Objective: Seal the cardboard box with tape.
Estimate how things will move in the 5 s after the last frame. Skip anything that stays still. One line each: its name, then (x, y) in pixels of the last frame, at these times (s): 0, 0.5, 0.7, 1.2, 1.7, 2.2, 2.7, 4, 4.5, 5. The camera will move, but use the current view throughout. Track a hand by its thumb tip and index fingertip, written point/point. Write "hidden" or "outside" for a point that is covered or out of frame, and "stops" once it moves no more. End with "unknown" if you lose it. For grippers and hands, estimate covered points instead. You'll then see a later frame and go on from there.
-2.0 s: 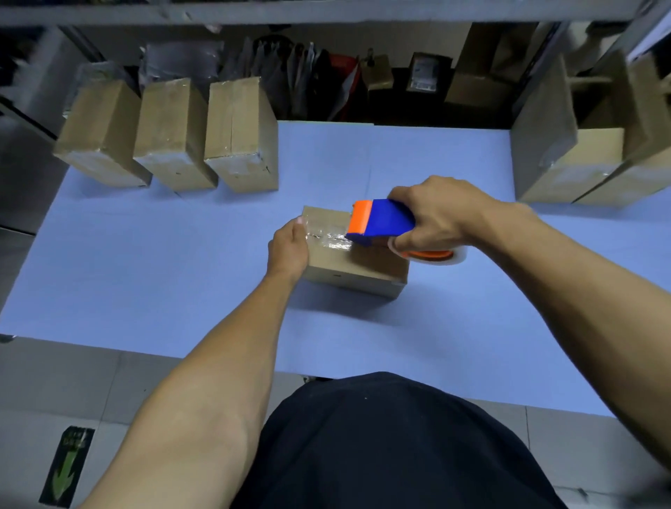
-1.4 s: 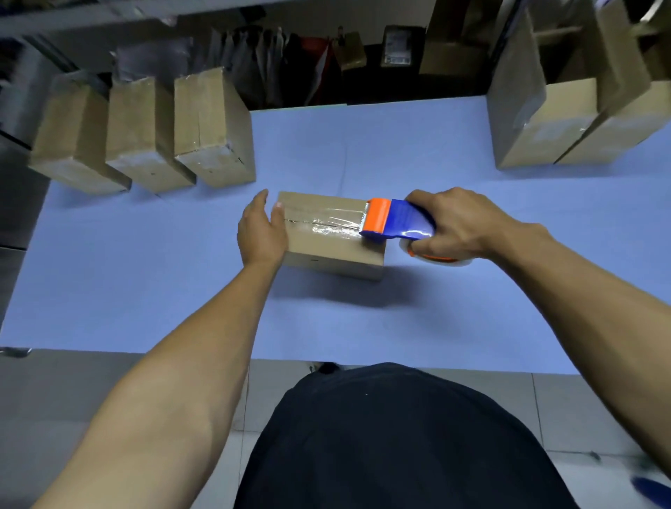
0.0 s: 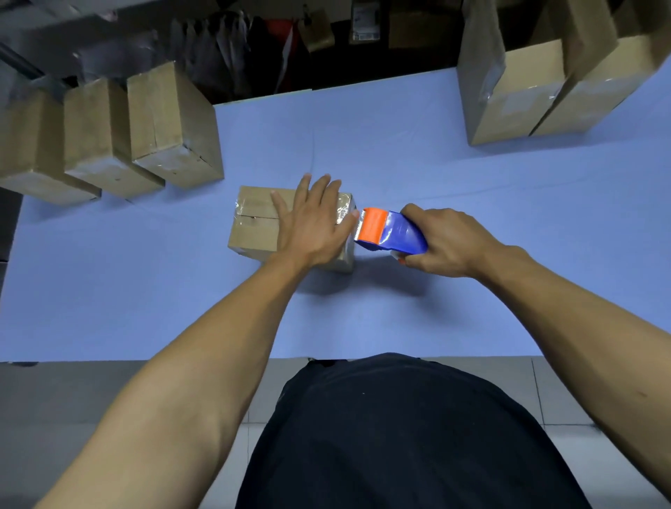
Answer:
small brown cardboard box: (292, 229) (293, 229) (292, 228) (292, 228) (290, 228) (305, 260) (328, 261) (316, 261) (316, 261) (312, 252)
blue and orange tape dispenser: (405, 235) (407, 238) (402, 228) (393, 234) (401, 210) (354, 196) (329, 202) (329, 178) (368, 190) (378, 191)
left hand: (355, 207)/(335, 180) (349, 206)/(338, 190) (350, 211)/(339, 191) (348, 218)/(339, 191) (345, 194)/(334, 179) (305, 210)/(294, 218) (302, 208)/(303, 220) (302, 179)/(304, 179) (280, 189)/(285, 194) (287, 184)/(296, 191)
right hand: (400, 253)/(410, 225) (390, 261)/(410, 228) (382, 243)/(395, 211) (371, 236)/(379, 224) (380, 207)/(410, 205) (339, 190)/(363, 186) (315, 203)/(342, 190) (316, 192)/(334, 155) (369, 210)/(374, 177) (372, 210)/(379, 176)

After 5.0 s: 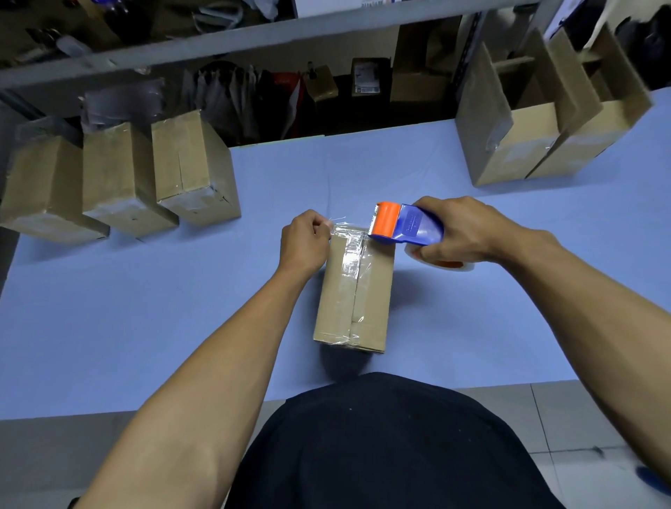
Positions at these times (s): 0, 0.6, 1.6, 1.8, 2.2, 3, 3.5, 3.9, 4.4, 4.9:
small brown cardboard box: (355, 289) (348, 284) (357, 289) (358, 289) (361, 289) (352, 297) (352, 296) (349, 299) (326, 242) (318, 234)
blue and orange tape dispenser: (420, 231) (420, 234) (454, 254) (456, 260) (452, 252) (442, 238) (420, 262) (422, 268) stops
left hand: (320, 223)/(329, 229) (314, 214)/(310, 215) (378, 266)/(370, 221) (378, 263)/(372, 221) (400, 278)/(396, 237) (378, 263)/(375, 225) (330, 245)/(311, 230) (328, 233)/(327, 237) (291, 190)/(296, 200) (288, 217)/(280, 203)
right hand: (409, 248)/(412, 216) (411, 247)/(415, 223) (442, 270)/(456, 249) (445, 276)/(456, 253) (445, 263)/(452, 242) (412, 262)/(442, 217) (420, 260)/(418, 248) (378, 233)/(372, 244) (360, 177)/(360, 191) (359, 211)/(354, 206)

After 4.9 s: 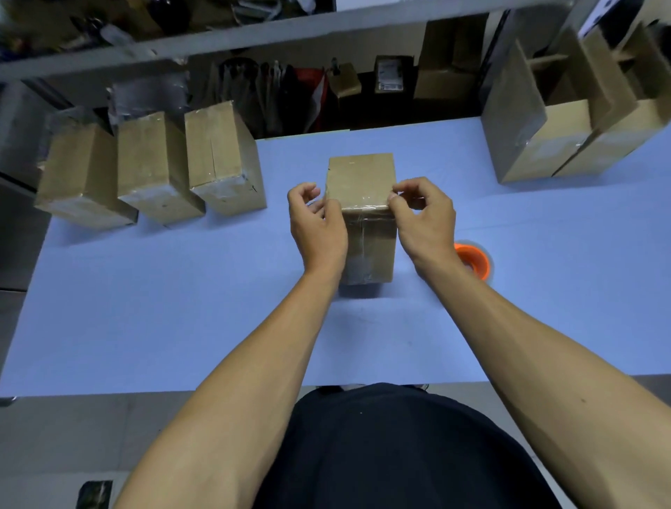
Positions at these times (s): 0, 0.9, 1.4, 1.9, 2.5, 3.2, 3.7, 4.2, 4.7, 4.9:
small brown cardboard box: (362, 218) (360, 237) (373, 270) (353, 242) (370, 260) (365, 262) stops
blue and orange tape dispenser: (461, 259) (461, 259) (461, 259) (461, 259) (461, 259) (454, 209) (421, 170) (437, 201) (433, 204) (433, 206)
left hand: (326, 204)/(318, 190) (332, 180)/(344, 193) (351, 239)/(338, 233) (334, 252)/(291, 214) (374, 270)/(368, 227) (361, 212)/(363, 206) (380, 145)/(381, 156) (338, 184)/(341, 192) (337, 181)/(338, 192) (339, 186)/(340, 197)
right hand: (396, 200)/(391, 195) (372, 217)/(375, 181) (374, 233)/(372, 224) (391, 213)/(393, 200) (388, 219)/(403, 205) (454, 213)/(462, 196) (409, 193)/(435, 161) (432, 218)/(448, 195) (426, 219)/(441, 197) (425, 221)/(441, 201)

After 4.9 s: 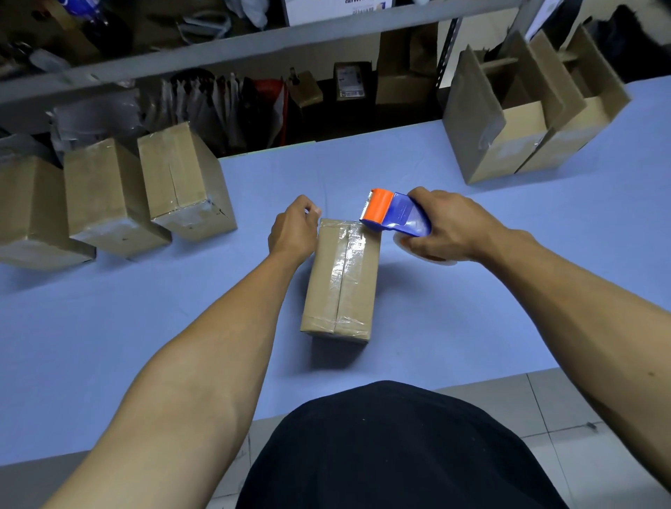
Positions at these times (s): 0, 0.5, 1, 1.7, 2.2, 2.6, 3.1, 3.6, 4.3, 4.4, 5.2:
small brown cardboard box: (342, 280) (345, 280) (354, 282) (364, 283) (365, 284) (363, 286) (361, 287) (334, 244) (319, 228) stops
blue and orange tape dispenser: (408, 220) (411, 224) (410, 224) (459, 238) (431, 229) (426, 236) (412, 252) stops
left hand: (311, 204)/(313, 215) (319, 213)/(307, 221) (387, 272)/(354, 220) (381, 273)/(366, 221) (386, 274)/(373, 228) (377, 259)/(365, 233) (341, 229)/(346, 235) (309, 197)/(302, 189) (289, 224)/(286, 221) (287, 229)/(277, 217) (302, 239)/(305, 230)
right hand: (401, 235)/(414, 213) (403, 238)/(415, 214) (405, 238)/(415, 213) (455, 254)/(461, 230) (417, 237)/(426, 222) (416, 259)/(425, 226) (392, 223)/(392, 255) (360, 186)/(360, 184) (353, 208)/(356, 213) (354, 214)/(358, 211) (352, 229)/(345, 226)

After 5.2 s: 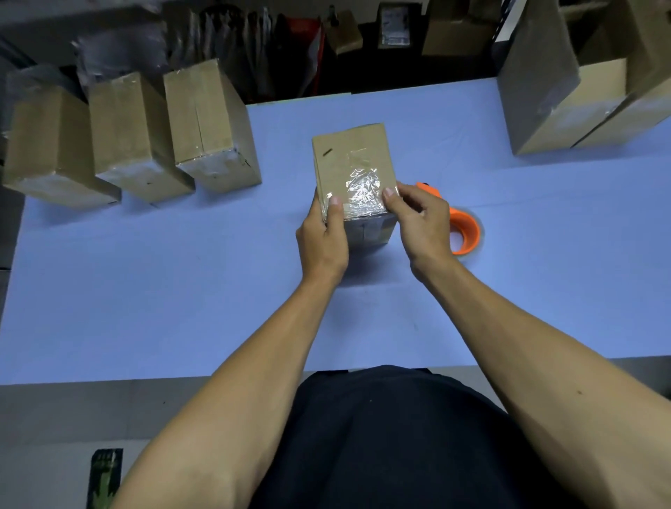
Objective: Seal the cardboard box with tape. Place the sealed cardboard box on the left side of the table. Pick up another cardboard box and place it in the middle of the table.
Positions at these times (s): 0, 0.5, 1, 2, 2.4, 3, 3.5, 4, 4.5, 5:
small brown cardboard box: (356, 187) (363, 197) (362, 252) (318, 159) (296, 123) (291, 114) stops
small brown cardboard box: (562, 79) (562, 79) (562, 79) (562, 79) (562, 79) (562, 79) (562, 79) (562, 79) (549, 80) (518, 105)
left hand: (331, 198)/(335, 190) (318, 151)/(341, 184) (353, 221)/(353, 227) (312, 145)/(294, 129) (288, 101)/(274, 87) (309, 87)/(291, 45) (451, 120)/(450, 60) (572, 149)/(565, 101) (585, 93)/(575, 49) (556, 105)/(555, 89)
right hand: (387, 192)/(380, 188) (374, 184)/(371, 153) (374, 218)/(371, 212) (315, 136)/(339, 114) (292, 93)/(315, 70) (357, 102)/(375, 65) (499, 129)/(533, 72) (621, 154)/(648, 105) (633, 103)/outside (628, 99)/(624, 90)

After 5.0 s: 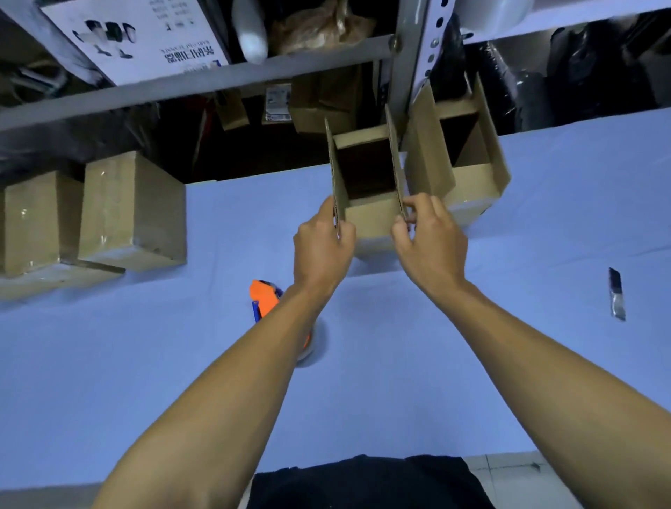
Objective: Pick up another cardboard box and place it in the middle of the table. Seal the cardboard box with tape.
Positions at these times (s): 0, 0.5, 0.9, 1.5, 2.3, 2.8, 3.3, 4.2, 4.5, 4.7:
blue and orange tape dispenser: (282, 320) (282, 320) (282, 320) (282, 320) (282, 320) (282, 320) (289, 312) (169, 296) (170, 305) (152, 311)
small brown cardboard box: (368, 189) (370, 215) (360, 212) (318, 195) (227, 314) (226, 309) (241, 316) (228, 301) (232, 295) (232, 297)
left hand: (336, 224)/(342, 205) (320, 195)/(338, 210) (367, 213)/(346, 193) (293, 224)/(283, 199) (139, 374)/(151, 339) (173, 332)/(139, 308) (199, 341)/(180, 297) (166, 367)/(194, 313) (150, 358)/(149, 313) (146, 350)/(145, 307)
right hand: (403, 217)/(405, 205) (407, 195)/(396, 211) (363, 213)/(386, 194) (302, 231)/(319, 195) (144, 382)/(182, 341) (169, 360)/(193, 321) (262, 343)/(272, 293) (125, 304)/(152, 286) (126, 317)/(161, 296) (116, 350)/(137, 293)

